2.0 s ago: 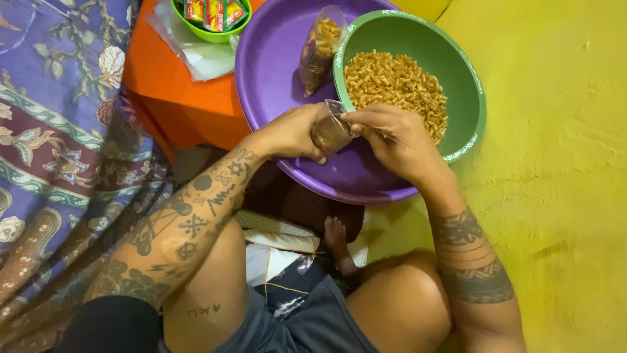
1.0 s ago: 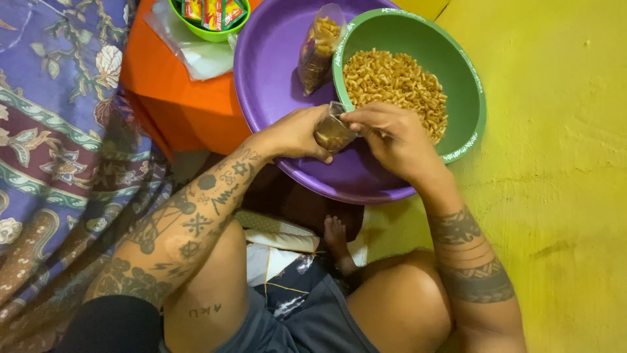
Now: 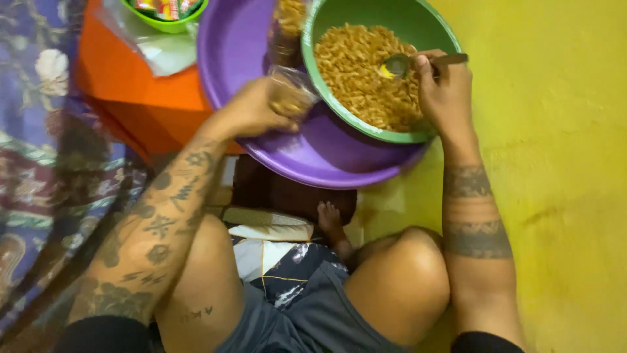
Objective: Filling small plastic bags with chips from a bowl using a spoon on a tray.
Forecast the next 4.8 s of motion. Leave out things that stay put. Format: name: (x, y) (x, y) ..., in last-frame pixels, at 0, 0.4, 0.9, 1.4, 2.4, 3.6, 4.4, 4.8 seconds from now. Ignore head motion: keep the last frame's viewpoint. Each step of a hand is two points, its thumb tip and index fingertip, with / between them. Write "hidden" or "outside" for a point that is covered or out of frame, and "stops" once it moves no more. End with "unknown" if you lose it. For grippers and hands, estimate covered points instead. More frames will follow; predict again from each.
small clear plastic bag of chips: (290, 96) (267, 72) (318, 122) (327, 125) (321, 123) (316, 122) stops
metal spoon: (423, 63) (423, 86) (432, 70) (406, 68) (337, 114) (335, 115) (333, 123) (335, 122)
left hand: (291, 129)/(296, 100) (274, 103)/(268, 63) (312, 153)/(332, 126) (319, 161)/(320, 128) (319, 153)/(320, 122) (323, 152)/(319, 118) (317, 153)/(309, 120) (320, 159)/(314, 131)
right hand: (420, 59)/(414, 58) (414, 85)/(409, 91) (424, 66)/(414, 75) (396, 65)/(383, 76) (335, 118)/(324, 112) (332, 119)/(321, 113) (327, 126)/(319, 123) (332, 124)/(319, 119)

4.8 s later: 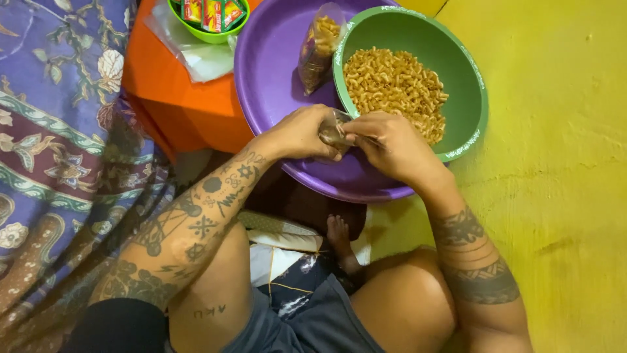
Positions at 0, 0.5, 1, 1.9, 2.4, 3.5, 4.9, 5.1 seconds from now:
metal spoon: (357, 135) (356, 138) (357, 137) (436, 102) (449, 96) (363, 138) (360, 140) (367, 132)
left hand: (339, 170)/(334, 142) (338, 166)/(332, 132) (336, 165)/(331, 137) (333, 167)/(344, 132) (334, 165)/(341, 133) stops
right hand: (354, 137)/(342, 132) (354, 141)/(341, 137) (355, 141)/(344, 136) (428, 99)/(424, 103) (439, 93)/(426, 100) (352, 138)/(342, 135) (353, 143)/(341, 137) (358, 133)/(349, 126)

